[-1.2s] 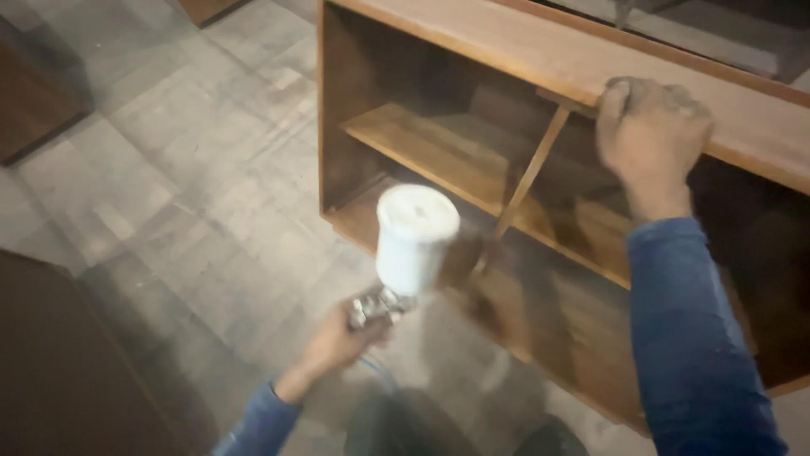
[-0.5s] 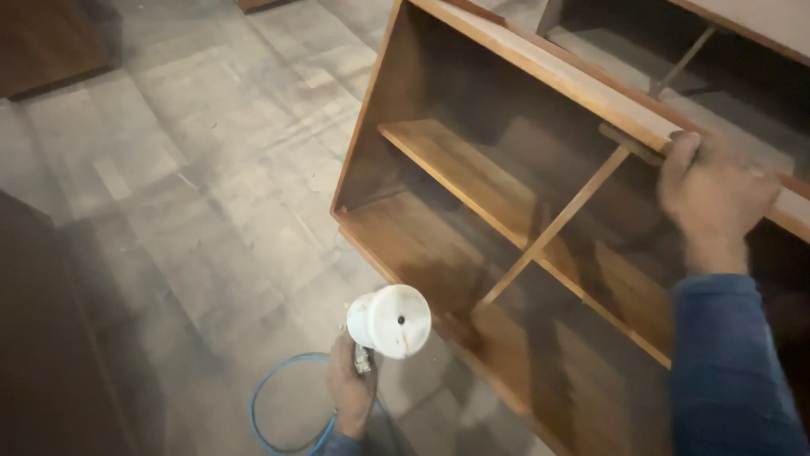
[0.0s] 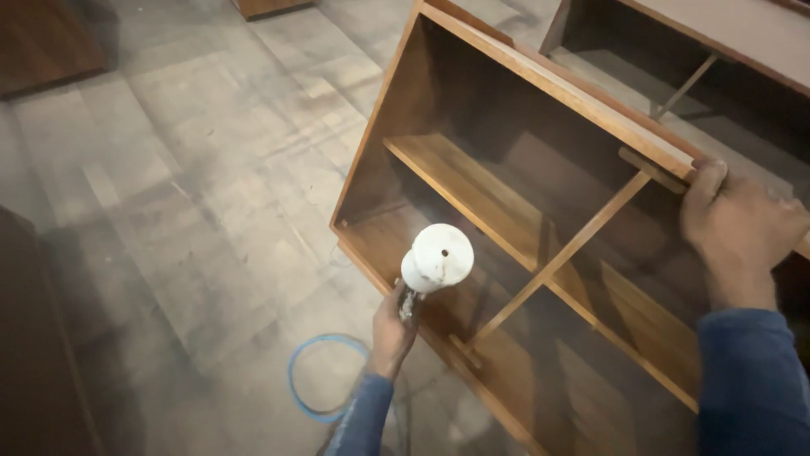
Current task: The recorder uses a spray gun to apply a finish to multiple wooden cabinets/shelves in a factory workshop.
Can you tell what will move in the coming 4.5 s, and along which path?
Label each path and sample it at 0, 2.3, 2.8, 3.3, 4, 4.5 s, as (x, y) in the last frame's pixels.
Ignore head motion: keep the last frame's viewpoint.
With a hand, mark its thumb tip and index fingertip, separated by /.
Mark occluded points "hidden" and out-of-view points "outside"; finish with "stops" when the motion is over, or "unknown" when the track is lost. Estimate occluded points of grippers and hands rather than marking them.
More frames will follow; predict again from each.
spray gun with white cup: (429, 267) (411, 254) (456, 270) (463, 244) (482, 310) (647, 399)
wooden cabinet with shelf and rimmed top: (563, 247) hidden (571, 258) (603, 270) (616, 293) (605, 271)
blue air hose: (296, 357) (397, 348) (336, 347) (438, 367) (355, 388) (435, 384)
left hand: (412, 305)/(401, 284) (406, 297)/(406, 283) (444, 307)/(443, 294) (450, 286)/(445, 273) (469, 357)/(462, 334) (605, 438)/(606, 404)

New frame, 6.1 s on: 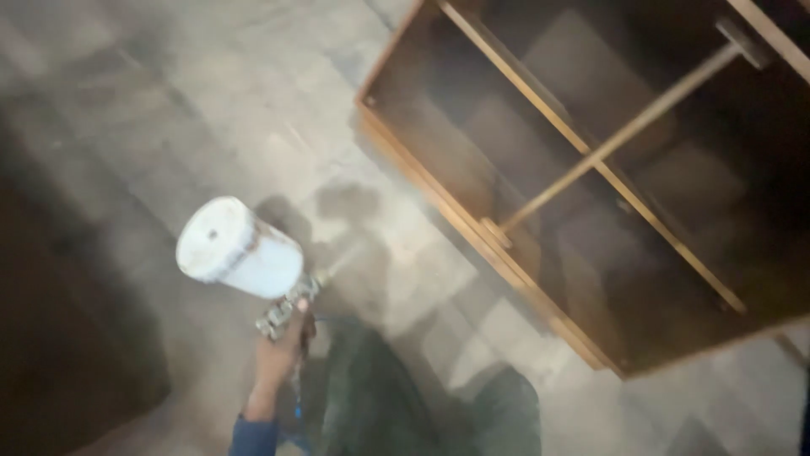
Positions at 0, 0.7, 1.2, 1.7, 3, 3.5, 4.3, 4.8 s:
spray gun with white cup: (257, 266) (475, 354) (210, 209) (323, 314) (374, 274) (389, 76) (465, 118) (477, 156)
wooden cabinet with shelf and rimmed top: hidden (585, 164) (582, 164) (580, 165) (596, 166) (590, 203) stops
blue air hose: (299, 399) (321, 314) (274, 319) (239, 350) (296, 377) (369, 270) (420, 280) (434, 310)
left hand: (306, 303)/(309, 310) (462, 397)/(462, 378) (254, 254)/(249, 259) (332, 364)/(335, 347) (382, 331)/(375, 311) (383, 146)/(364, 119) (452, 182)/(438, 159) (461, 220)/(456, 202)

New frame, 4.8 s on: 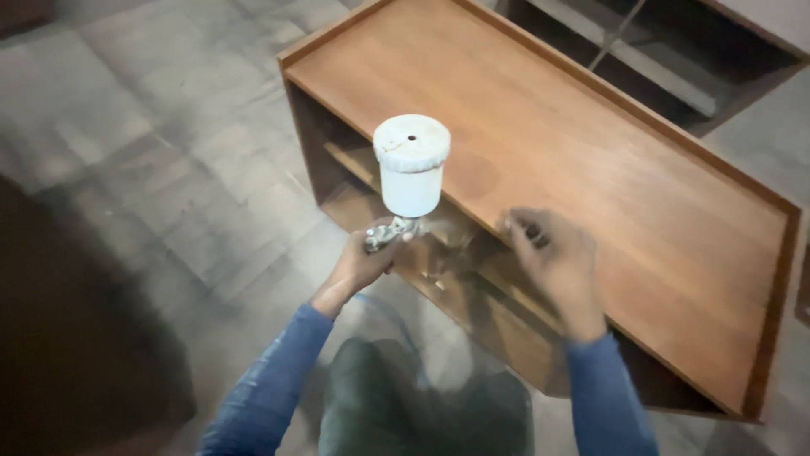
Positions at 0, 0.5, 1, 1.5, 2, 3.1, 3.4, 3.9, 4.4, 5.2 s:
spray gun with white cup: (408, 181) (385, 152) (354, 124) (394, 175) (342, 192) (373, 205) (391, 225) (364, 211) (387, 200) (440, 206)
blue air hose: (392, 317) (364, 306) (337, 295) (346, 307) (279, 301) (371, 300) (379, 305) (365, 295) (351, 254) (385, 239)
left hand: (402, 235)/(400, 222) (383, 208)/(368, 191) (349, 181)/(333, 165) (382, 235)/(373, 233) (352, 222)/(340, 213) (377, 244)/(366, 230) (385, 261)/(373, 247) (356, 246)/(346, 230) (361, 226)/(363, 214) (428, 217)/(424, 212)
right hand: (511, 227)/(514, 218) (510, 210)/(519, 207) (514, 208)/(524, 207) (513, 202)/(522, 201) (520, 203)/(528, 204) (528, 203)/(539, 206) (527, 202)/(539, 205) (537, 199)/(549, 204) (538, 193)/(550, 195) (536, 188)/(548, 191)

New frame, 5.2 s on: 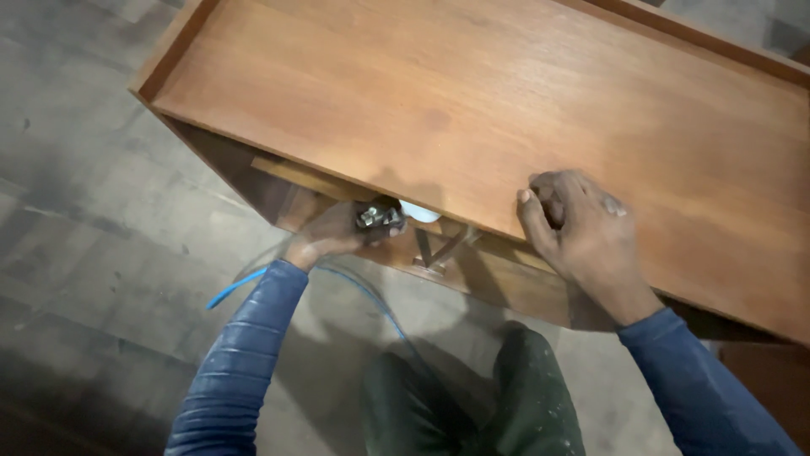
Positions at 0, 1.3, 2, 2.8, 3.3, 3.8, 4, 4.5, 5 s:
spray gun with white cup: (400, 214) (417, 221) (410, 222) (509, 273) (502, 251) (502, 257) (505, 259) (503, 255) (485, 280)
blue air hose: (348, 277) (348, 293) (352, 289) (364, 417) (385, 384) (409, 394) (409, 393) (405, 405) (395, 405)
left hand: (391, 235)/(382, 224) (401, 242)/(388, 230) (399, 246)/(388, 231) (496, 326)/(482, 290) (505, 279)/(489, 251) (506, 280)/(495, 251) (510, 280)/(498, 258) (510, 277)/(494, 247) (488, 337)/(470, 307)
right hand: (526, 192)/(541, 190) (527, 196)/(542, 191) (530, 195)/(546, 191) (630, 209)/(616, 184) (778, 204)/(754, 189) (784, 203)/(756, 181) (785, 202)/(758, 179) (790, 202)/(761, 181) (788, 211)/(785, 190)

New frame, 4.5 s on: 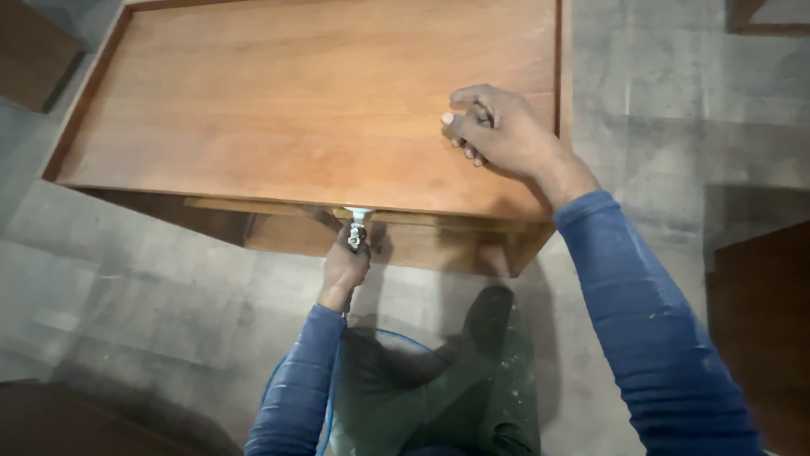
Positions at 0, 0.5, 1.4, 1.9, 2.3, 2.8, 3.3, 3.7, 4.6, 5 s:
spray gun with white cup: (358, 224) (349, 250) (375, 235) (370, 240) (411, 241) (393, 248) (359, 257) (367, 262) (247, 240) (393, 228)
blue air hose: (278, 365) (280, 367) (283, 315) (312, 311) (330, 313) (324, 321) (310, 338) (315, 344) (300, 362) (250, 336)
left hand: (365, 242)/(352, 219) (357, 297)/(347, 275) (383, 268)/(376, 254) (386, 270)/(380, 259) (424, 280)/(421, 276) (403, 289)/(398, 279) (371, 299)/(364, 284) (377, 310)/(371, 293) (267, 297)/(247, 273) (387, 289)/(387, 267)
right hand: (447, 119)/(451, 104) (445, 127)/(457, 107) (416, 151)/(430, 153) (416, 154)/(431, 156) (416, 149)/(432, 154) (416, 149)/(432, 154) (414, 150)/(429, 151) (421, 146)/(432, 146) (435, 138)/(441, 131) (441, 139)/(445, 129)

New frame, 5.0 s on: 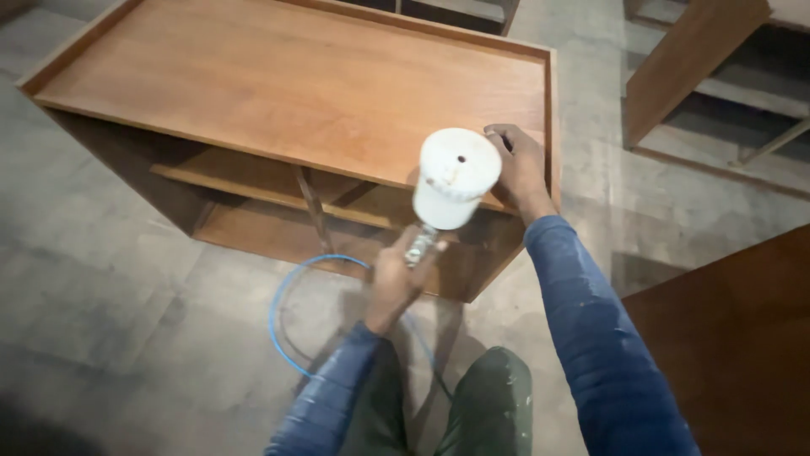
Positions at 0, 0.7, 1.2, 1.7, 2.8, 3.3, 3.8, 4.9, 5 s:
spray gun with white cup: (448, 194) (445, 186) (398, 193) (209, 194) (144, 167) (206, 260) (170, 292) (156, 310) (140, 285)
blue air hose: (289, 279) (339, 323) (241, 379) (215, 378) (190, 366) (158, 411) (99, 405) (224, 375) (213, 380)
left hand: (434, 248)/(432, 232) (451, 254)/(446, 237) (393, 260)/(371, 236) (229, 280)/(210, 247) (181, 232)/(171, 224) (221, 314)/(201, 297) (168, 327)/(127, 307) (197, 341)/(210, 339) (176, 319)/(191, 324)
right hand: (490, 134)/(490, 130) (498, 134)/(491, 132) (498, 134)/(491, 132) (500, 148)/(490, 148) (474, 155)/(484, 156) (471, 151)/(485, 150) (478, 139)/(483, 142) (466, 130)/(469, 129) (468, 136)/(474, 135)

